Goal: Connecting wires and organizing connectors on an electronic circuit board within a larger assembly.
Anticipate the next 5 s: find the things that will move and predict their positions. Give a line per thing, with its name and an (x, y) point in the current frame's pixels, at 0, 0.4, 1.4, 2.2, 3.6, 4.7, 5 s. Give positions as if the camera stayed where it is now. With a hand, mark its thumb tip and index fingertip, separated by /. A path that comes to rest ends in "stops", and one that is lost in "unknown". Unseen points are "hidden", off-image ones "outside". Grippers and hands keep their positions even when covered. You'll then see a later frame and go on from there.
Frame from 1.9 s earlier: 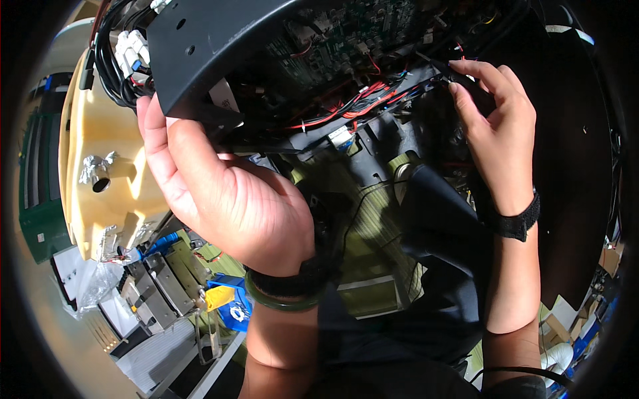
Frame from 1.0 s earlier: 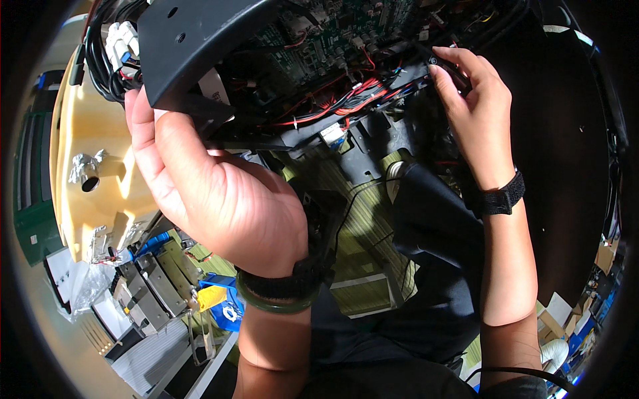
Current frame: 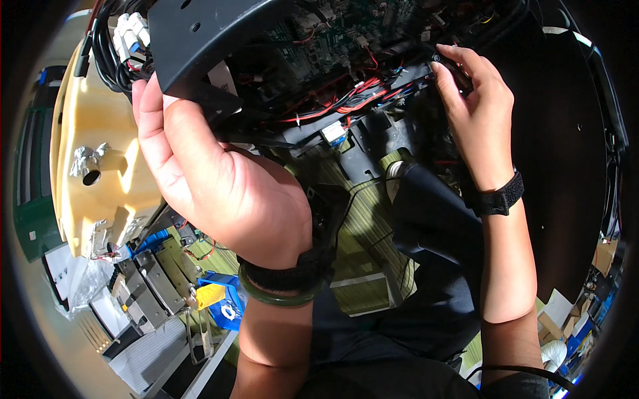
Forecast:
black metal cover panel with circuit board: (284, 25) (286, 22) (288, 22) (289, 22) (291, 18) stops
left hand: (162, 101)/(159, 67) (160, 102)/(157, 66) (164, 95)/(159, 61) (168, 87)/(159, 66) stops
right hand: (440, 66)/(445, 51) (442, 67)/(447, 52) (432, 70)/(435, 62) (437, 70)/(439, 61) (440, 67)/(439, 58) (444, 62)/(443, 52) unknown

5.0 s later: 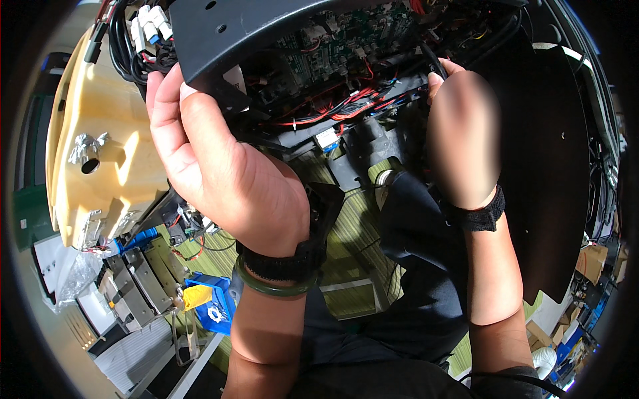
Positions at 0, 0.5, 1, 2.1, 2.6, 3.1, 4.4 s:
black needle-nose pliers: (441, 67) (443, 65) (440, 70) (459, 66) (443, 68) (440, 68) (436, 70)
left hand: (186, 81)/(167, 61) (185, 78)/(166, 61) (181, 85)/(168, 63) (183, 95)/(174, 69) (180, 93)/(162, 72) (178, 92)/(162, 71) (183, 89)/(170, 68)

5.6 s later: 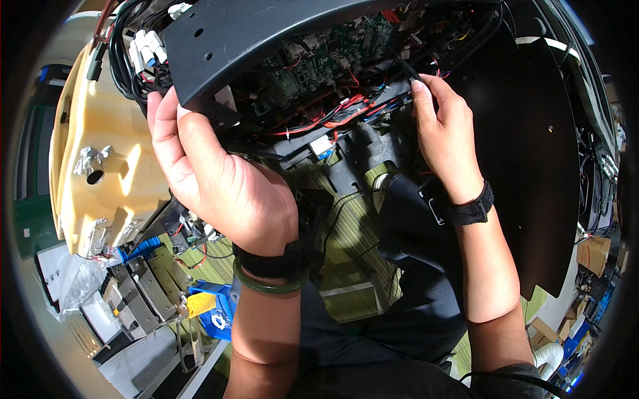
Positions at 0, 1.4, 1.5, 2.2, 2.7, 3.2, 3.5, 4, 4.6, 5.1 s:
black needle-nose pliers: (415, 77) (411, 83) (411, 82) (426, 86) (418, 82) (424, 79) (418, 77) (419, 78) (420, 77) (421, 72)
black metal cover panel with circuit board: (291, 40) (292, 43) (291, 40) (301, 41) (300, 33) (300, 27) (294, 20) stops
left hand: (178, 103)/(164, 88) (179, 105)/(166, 87) (178, 104)/(165, 86) (179, 116)/(165, 92) (177, 116)/(165, 85) (173, 124)/(177, 91) (170, 121)/(174, 90) (169, 123)/(175, 92) (164, 123)/(169, 95) (168, 127)/(169, 99)
right hand: (415, 83)/(415, 82) (412, 86)/(411, 88) (412, 86)/(411, 88) (428, 93)/(427, 97) (420, 87)/(420, 99) (428, 85)/(424, 86) (422, 83)/(419, 85) (421, 84)/(417, 88) (421, 85)/(419, 88) (424, 79)/(420, 82)

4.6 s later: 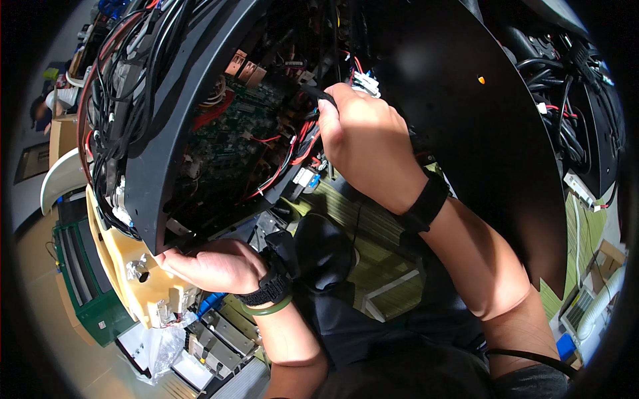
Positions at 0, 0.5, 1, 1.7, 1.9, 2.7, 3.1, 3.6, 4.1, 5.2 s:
black needle-nose pliers: (323, 96) (321, 91) (316, 87) (311, 89) (311, 86) (299, 126) (294, 129) (293, 145) (295, 139) (292, 146)
black metal cover panel with circuit board: (196, 120) (196, 119) (195, 119) (194, 121) (195, 119) (199, 150) (189, 167) (180, 183) stops
right hand: (326, 106)/(333, 105) (324, 99)/(329, 99) (322, 98)/(325, 93) (316, 102)/(320, 91) (312, 98)/(319, 87) (302, 134)/(309, 122) (296, 141)/(295, 121) (295, 155)/(294, 135) (299, 149)/(296, 132) (295, 155)/(294, 136)

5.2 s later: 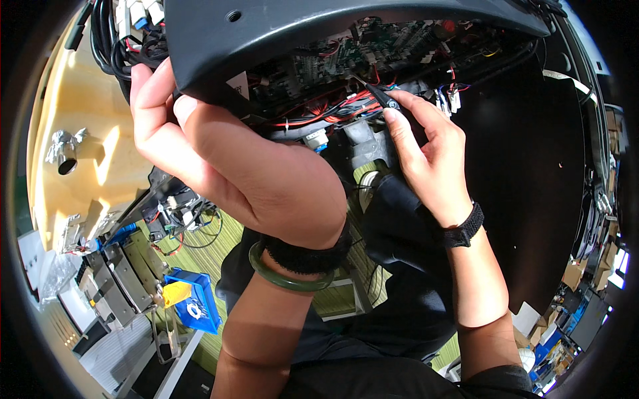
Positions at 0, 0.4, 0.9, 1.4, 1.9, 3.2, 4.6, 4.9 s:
black needle-nose pliers: (388, 103) (384, 107) (389, 107) (404, 92) (404, 89) (423, 85) (430, 88) (430, 86)
black metal cover panel with circuit board: (319, 25) (318, 27) (320, 27) (320, 27) (320, 26) (327, 24) (299, 28) (291, 29)
left hand: (186, 90)/(160, 57) (180, 88)/(158, 53) (189, 92)/(163, 55) (188, 102)/(159, 60) (192, 96)/(163, 57) (183, 96)/(159, 55) (182, 102)/(180, 58) (186, 99)/(190, 52)
right hand: (391, 113)/(393, 96) (386, 117)/(387, 100) (390, 118)/(389, 99) (405, 106)/(406, 88) (402, 101)/(407, 79) (414, 101)/(422, 72) (427, 99)/(429, 70) (426, 99)/(427, 72)

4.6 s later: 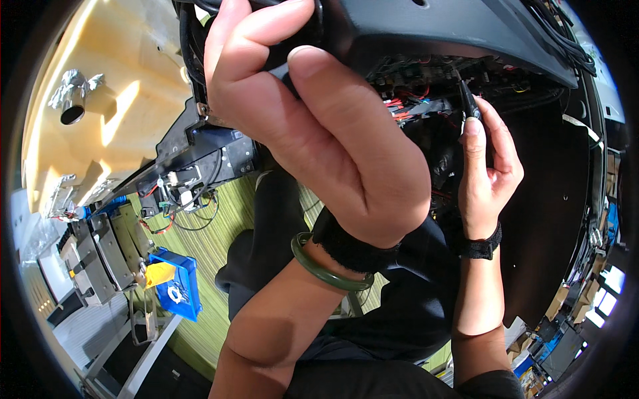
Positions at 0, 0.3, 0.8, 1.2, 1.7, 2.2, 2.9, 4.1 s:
black needle-nose pliers: (472, 111) (473, 109) (472, 112) (476, 105) (470, 108) (471, 105) (482, 104) (454, 110)
black metal cover panel with circuit board: (449, 38) (447, 37) (447, 35) (449, 37) (447, 39) (447, 33) (443, 36) (399, 22)
left hand: (290, 54)/(293, 6) (299, 52)/(309, 5) (299, 50)/(308, 4) (298, 48)/(302, 4) (284, 51)/(279, 3) (311, 34)/outside (271, 49)/(274, 9) (272, 59)/(254, 25)
right hand: (469, 120)/(474, 94) (468, 120)/(471, 96) (467, 122)/(470, 98) (471, 116)/(477, 91) (467, 118)/(472, 89) (466, 117)/(470, 95) (476, 114)/(479, 98) (454, 115)/(451, 111)

